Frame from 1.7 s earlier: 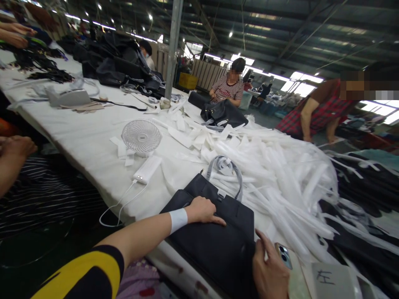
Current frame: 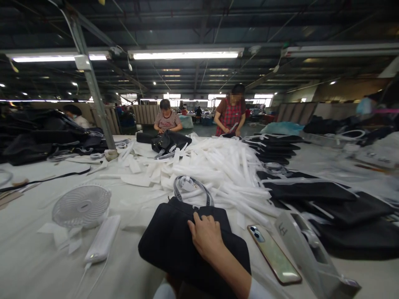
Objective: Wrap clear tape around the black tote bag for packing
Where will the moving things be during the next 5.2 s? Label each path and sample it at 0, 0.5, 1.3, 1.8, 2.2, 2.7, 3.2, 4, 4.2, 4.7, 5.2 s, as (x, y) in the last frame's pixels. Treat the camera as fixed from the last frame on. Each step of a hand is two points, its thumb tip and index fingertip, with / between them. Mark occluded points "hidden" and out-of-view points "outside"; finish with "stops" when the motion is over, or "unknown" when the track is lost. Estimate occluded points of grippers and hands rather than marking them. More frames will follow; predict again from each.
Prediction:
black tote bag: (190, 245) (212, 170) (195, 253) (189, 257) (186, 261) (191, 260) (190, 261) (190, 265) (190, 263) stops

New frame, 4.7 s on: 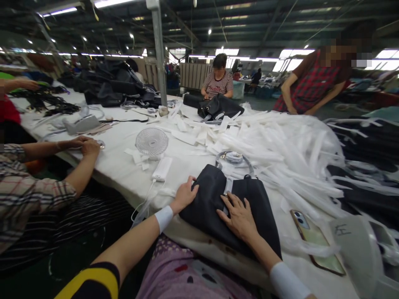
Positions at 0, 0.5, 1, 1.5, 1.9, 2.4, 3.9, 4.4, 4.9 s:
left hand: (198, 184)/(196, 180) (217, 193)/(219, 183) (225, 214)/(230, 194) (224, 215)/(231, 197) stops
right hand: (220, 209)/(221, 196) (221, 211)/(223, 197) (222, 214)/(226, 196) (229, 221)/(232, 197) (283, 198)/(281, 201) (298, 200)/(295, 205) (291, 154)/(286, 147) (250, 144)/(244, 143) (265, 129)/(265, 129)

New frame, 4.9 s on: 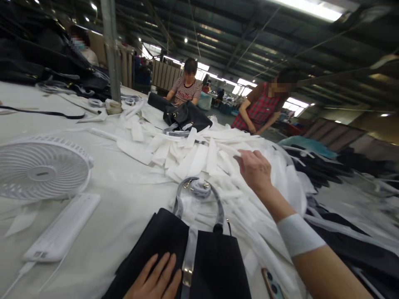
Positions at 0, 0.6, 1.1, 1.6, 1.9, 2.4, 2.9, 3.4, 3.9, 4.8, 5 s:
black tote bag: (184, 266) (184, 266) (184, 266) outside outside outside outside outside outside outside outside
white foam pad: (240, 166) outside outside outside outside (238, 285) (239, 277) outside outside outside outside
right hand: (236, 160)/(235, 158) (277, 293)/outside outside outside outside (235, 281)/(238, 288) (234, 276)/(241, 291) outside/(227, 296) outside outside outside

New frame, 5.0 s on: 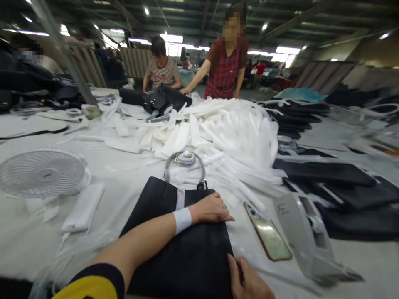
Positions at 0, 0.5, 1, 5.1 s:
black tote bag: (180, 243) (160, 238) (165, 237) (176, 222)
white foam pad: (231, 233) (218, 223) (220, 220) (218, 200)
left hand: (226, 215)/(221, 209) (229, 214)/(229, 208) (232, 218)/(231, 211) unknown
right hand: (230, 261)/(231, 270) (221, 232)/(217, 229) (223, 236)/(219, 231) unknown

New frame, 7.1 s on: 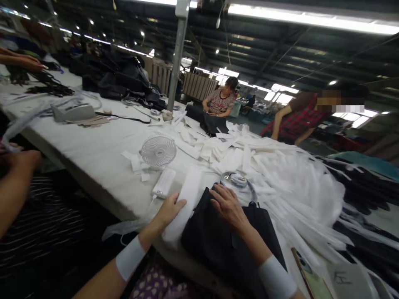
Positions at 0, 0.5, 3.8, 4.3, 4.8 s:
black tote bag: (228, 237) (235, 231) (254, 208) (293, 272) (293, 272)
white foam pad: (183, 205) (205, 194) hidden (206, 215) (206, 215)
left hand: (188, 198)/(190, 196) (203, 198)/(198, 204) unknown
right hand: (213, 201)/(211, 193) (222, 205)/(219, 210) (205, 197)/(205, 198) (220, 216)/(219, 205) (237, 270)/(235, 249)

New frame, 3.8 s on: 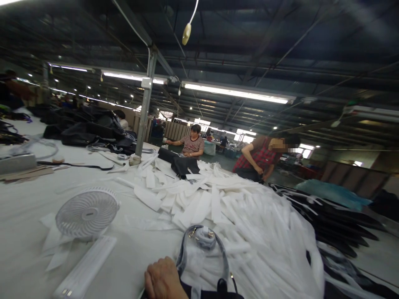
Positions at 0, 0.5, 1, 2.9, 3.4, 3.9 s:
black tote bag: (196, 292) outside stops
right hand: (149, 275)/(150, 277) outside/(155, 294) outside unknown

